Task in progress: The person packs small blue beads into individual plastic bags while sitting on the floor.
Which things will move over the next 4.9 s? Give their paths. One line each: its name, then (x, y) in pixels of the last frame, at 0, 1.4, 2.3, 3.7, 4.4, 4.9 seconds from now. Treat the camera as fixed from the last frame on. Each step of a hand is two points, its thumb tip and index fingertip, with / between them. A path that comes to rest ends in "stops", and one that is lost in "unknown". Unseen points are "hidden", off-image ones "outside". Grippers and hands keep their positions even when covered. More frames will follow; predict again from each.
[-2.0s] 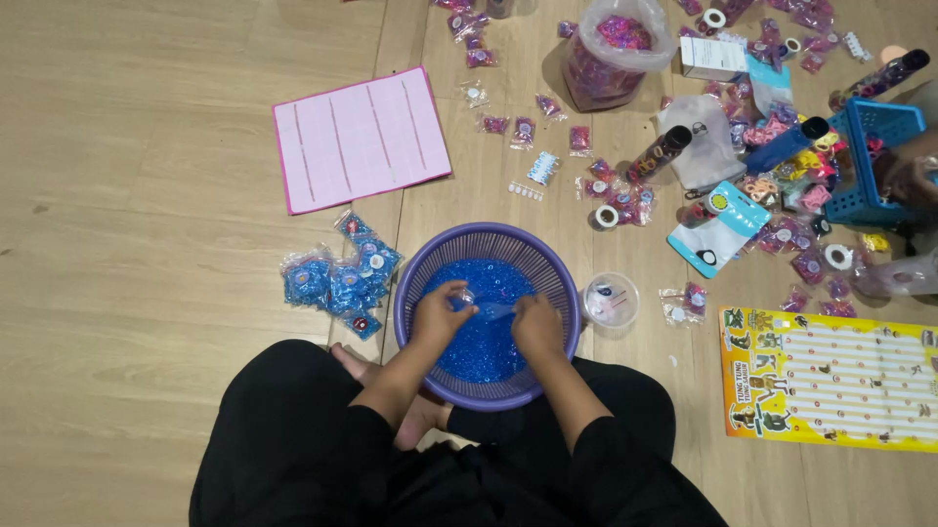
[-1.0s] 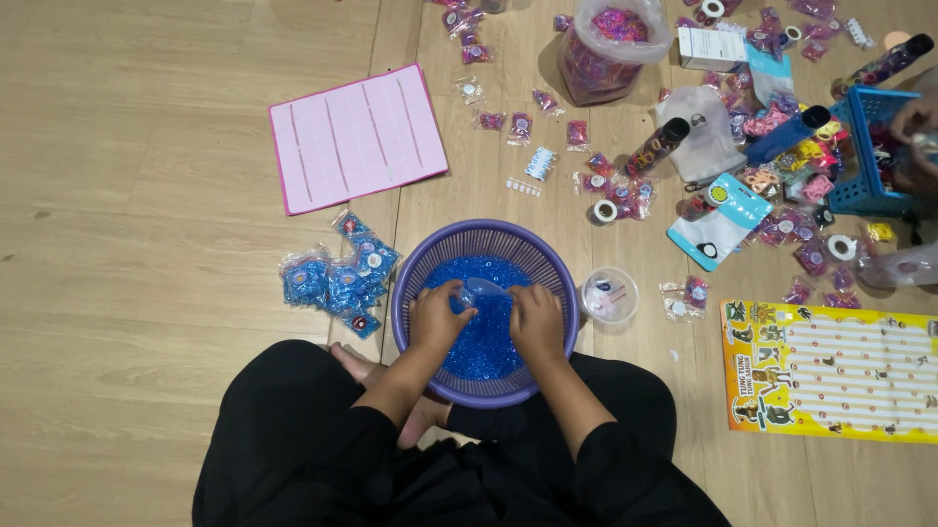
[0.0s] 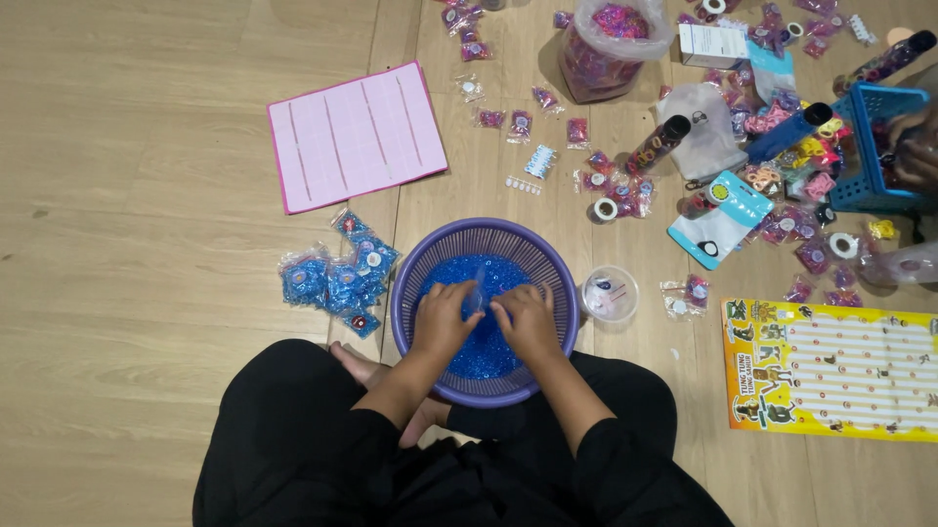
small clear zip bag for blue beads: (471, 305) (483, 319) stops
left hand: (478, 317)/(474, 284) (492, 334)/(491, 324) (491, 327)/(484, 328) (491, 320)/(482, 297) (489, 329)/(489, 291) (495, 326)/(486, 295)

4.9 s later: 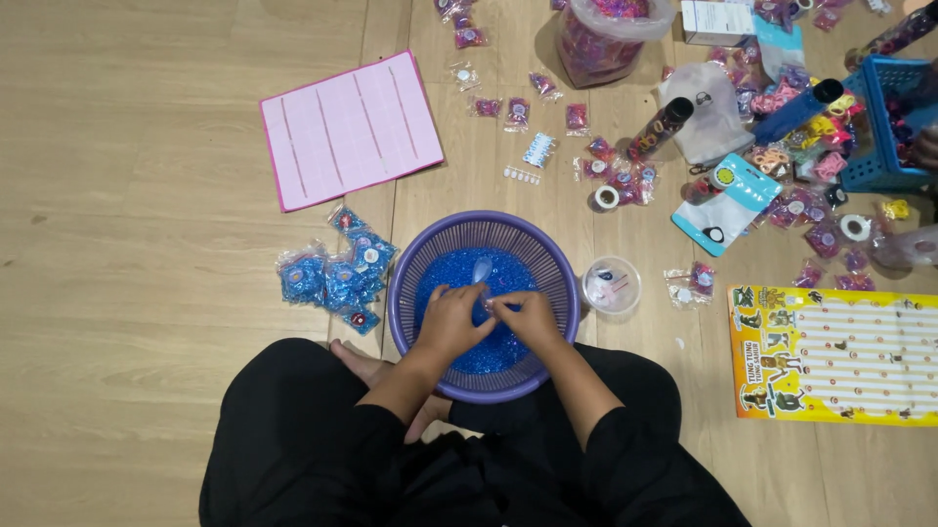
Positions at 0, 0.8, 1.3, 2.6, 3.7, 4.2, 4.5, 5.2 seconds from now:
small clear zip bag for blue beads: (484, 307) (480, 305) (454, 289) (452, 283) (461, 289) (461, 289) (461, 289) (478, 302)
clear plastic spoon: (481, 272) (481, 272) (480, 277) (493, 287) (483, 282) (484, 282) (494, 277) (493, 277)
left hand: (495, 320)/(486, 288) (488, 318)/(482, 291) (472, 288)/(455, 275) (468, 290)/(452, 261) (477, 298)/(459, 267) (476, 298)/(459, 269) (477, 297)/(458, 268) (483, 318)/(481, 271)
right hand: (490, 304)/(486, 301) (493, 298)/(487, 294) (478, 301)/(484, 310) (517, 296)/(510, 301) (511, 292)/(507, 292) (510, 294)/(503, 289) (521, 290)/(511, 286) (484, 304)/(482, 297)

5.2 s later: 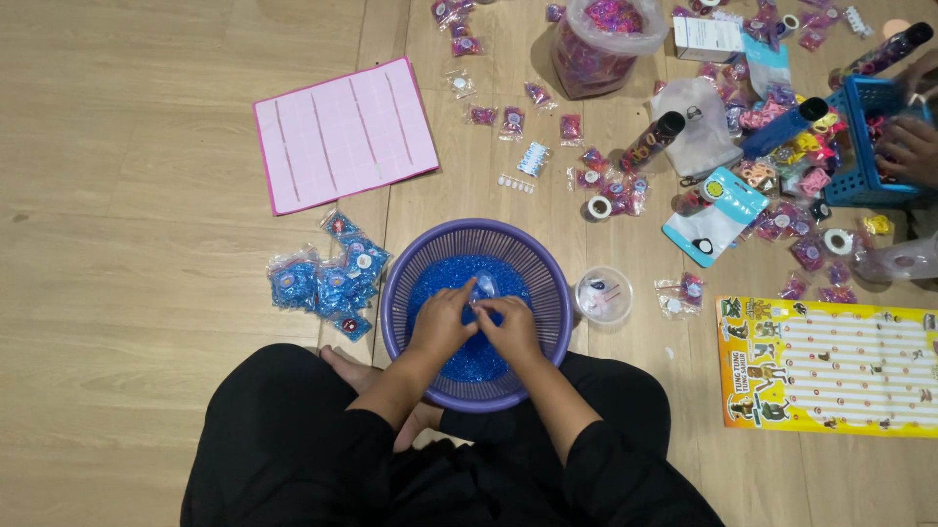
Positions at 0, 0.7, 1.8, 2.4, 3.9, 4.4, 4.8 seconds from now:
left hand: (475, 325)/(475, 279) (488, 322)/(491, 315) (490, 323)/(486, 329) (490, 323)/(482, 328) (473, 300)/(475, 291) (481, 314)/(477, 293) (483, 317)/(483, 314)
right hand: (477, 311)/(475, 304) (501, 293)/(498, 291) (493, 297)/(489, 293) (491, 298)/(487, 294) (495, 296)/(493, 290) (480, 300)/(478, 301) (478, 306)/(484, 297)

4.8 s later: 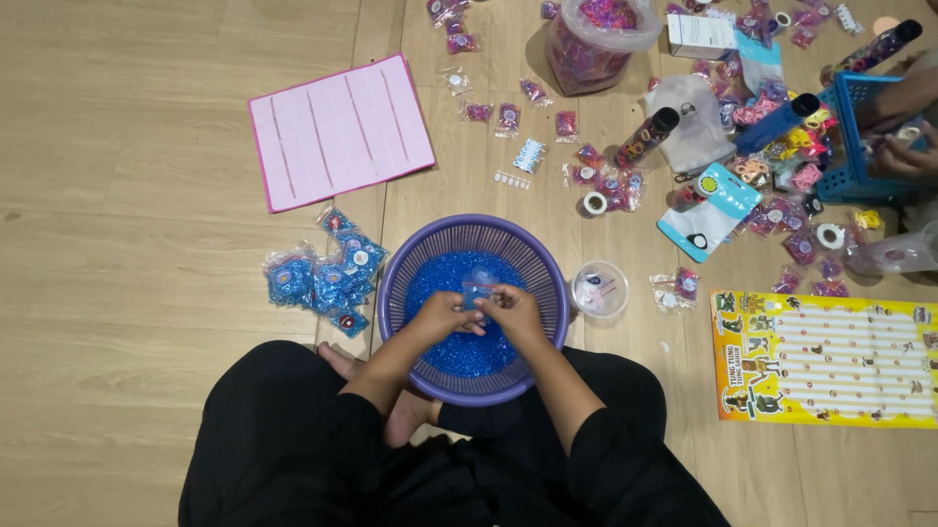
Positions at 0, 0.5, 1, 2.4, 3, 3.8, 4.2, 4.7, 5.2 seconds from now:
left hand: (481, 314)/(481, 311) (480, 303)/(480, 292) (476, 297)/(472, 291) (472, 299)/(478, 304) (477, 305)/(483, 310) (478, 296)/(482, 296) (468, 288)/(474, 288) (473, 297)/(476, 299) (476, 303)/(482, 302)
right hand: (476, 302)/(482, 294) (471, 306)/(483, 306) (468, 323)/(471, 320) (460, 313)/(477, 326) (459, 318)/(471, 323) (463, 323)/(466, 322) (466, 314)/(467, 310) (469, 306)/(466, 313) (466, 316)/(467, 321)

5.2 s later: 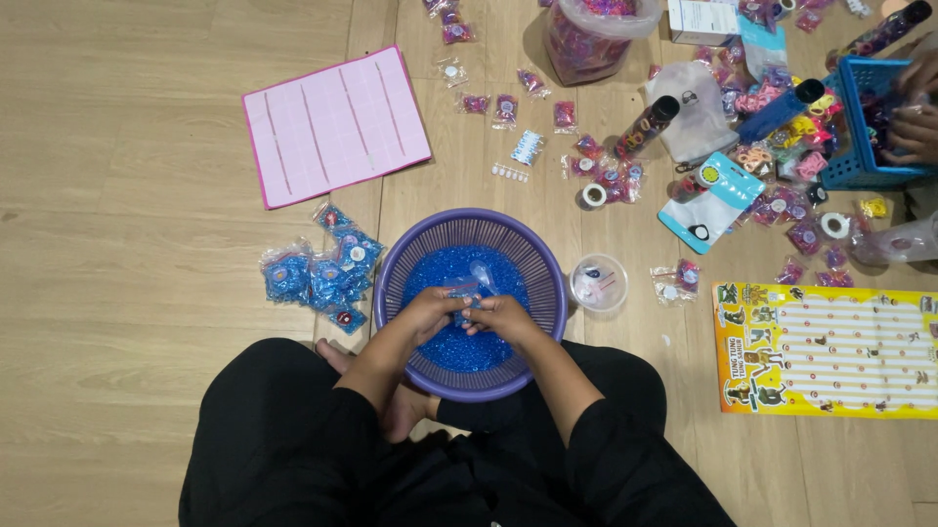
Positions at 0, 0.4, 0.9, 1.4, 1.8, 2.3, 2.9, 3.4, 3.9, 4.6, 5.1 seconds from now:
left hand: (473, 297)/(479, 297) (473, 299)/(474, 297) (475, 302)/(474, 297) (472, 296)/(471, 295) (474, 287)/(472, 294) (458, 274)/(463, 280) (474, 296)/(477, 286) (473, 294)/(475, 285) (473, 293)/(474, 288) (448, 286)/(453, 283) (448, 296)/(459, 276)
right hand: (463, 311)/(464, 316) (462, 312)/(463, 315) (463, 311)/(464, 315) (461, 313)/(462, 314) (465, 303)/(462, 310) (458, 326)/(460, 320) (463, 308)/(468, 314) (462, 308)/(466, 317) (463, 304)/(466, 317) (473, 299)/(483, 283) (462, 299)/(470, 280)

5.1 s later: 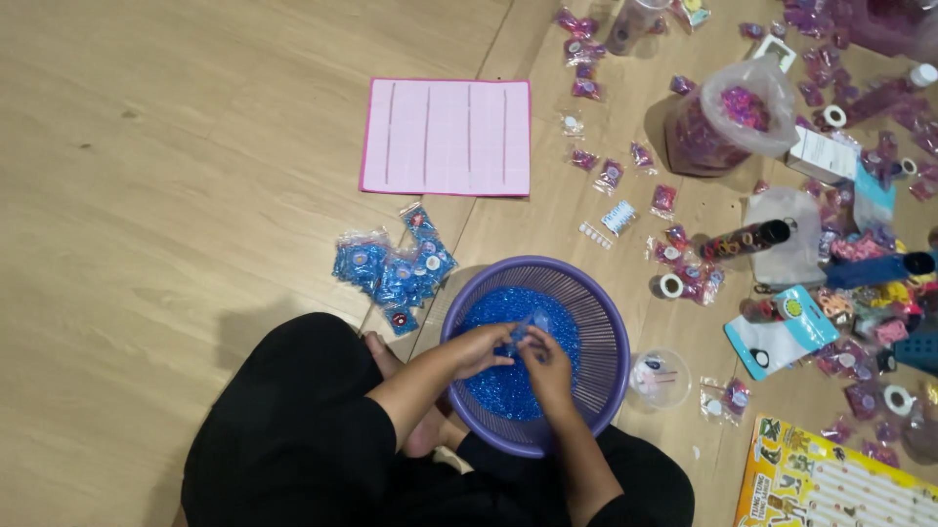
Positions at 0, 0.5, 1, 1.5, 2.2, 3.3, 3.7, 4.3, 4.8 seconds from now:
small clear zip bag for blue beads: (513, 341) (532, 332) (483, 287) (396, 276) (400, 297) hidden hidden hidden hidden
left hand: (516, 340)/(527, 322) (527, 337)/(519, 320) (478, 287)/(483, 278) (399, 282)/(396, 265) (390, 293)/(398, 288) (657, 377)/(659, 365) (664, 362)/(661, 357) (655, 371)/(651, 363) (646, 358)/(638, 354)
right hand: (519, 343)/(530, 327) (541, 330)/(533, 325) (557, 326)/(533, 313) (458, 320)/(449, 319) (470, 343)/(461, 325) (680, 377)/(691, 373) (667, 388)/(679, 376) (650, 383)/(664, 375) (648, 383)/(659, 373)

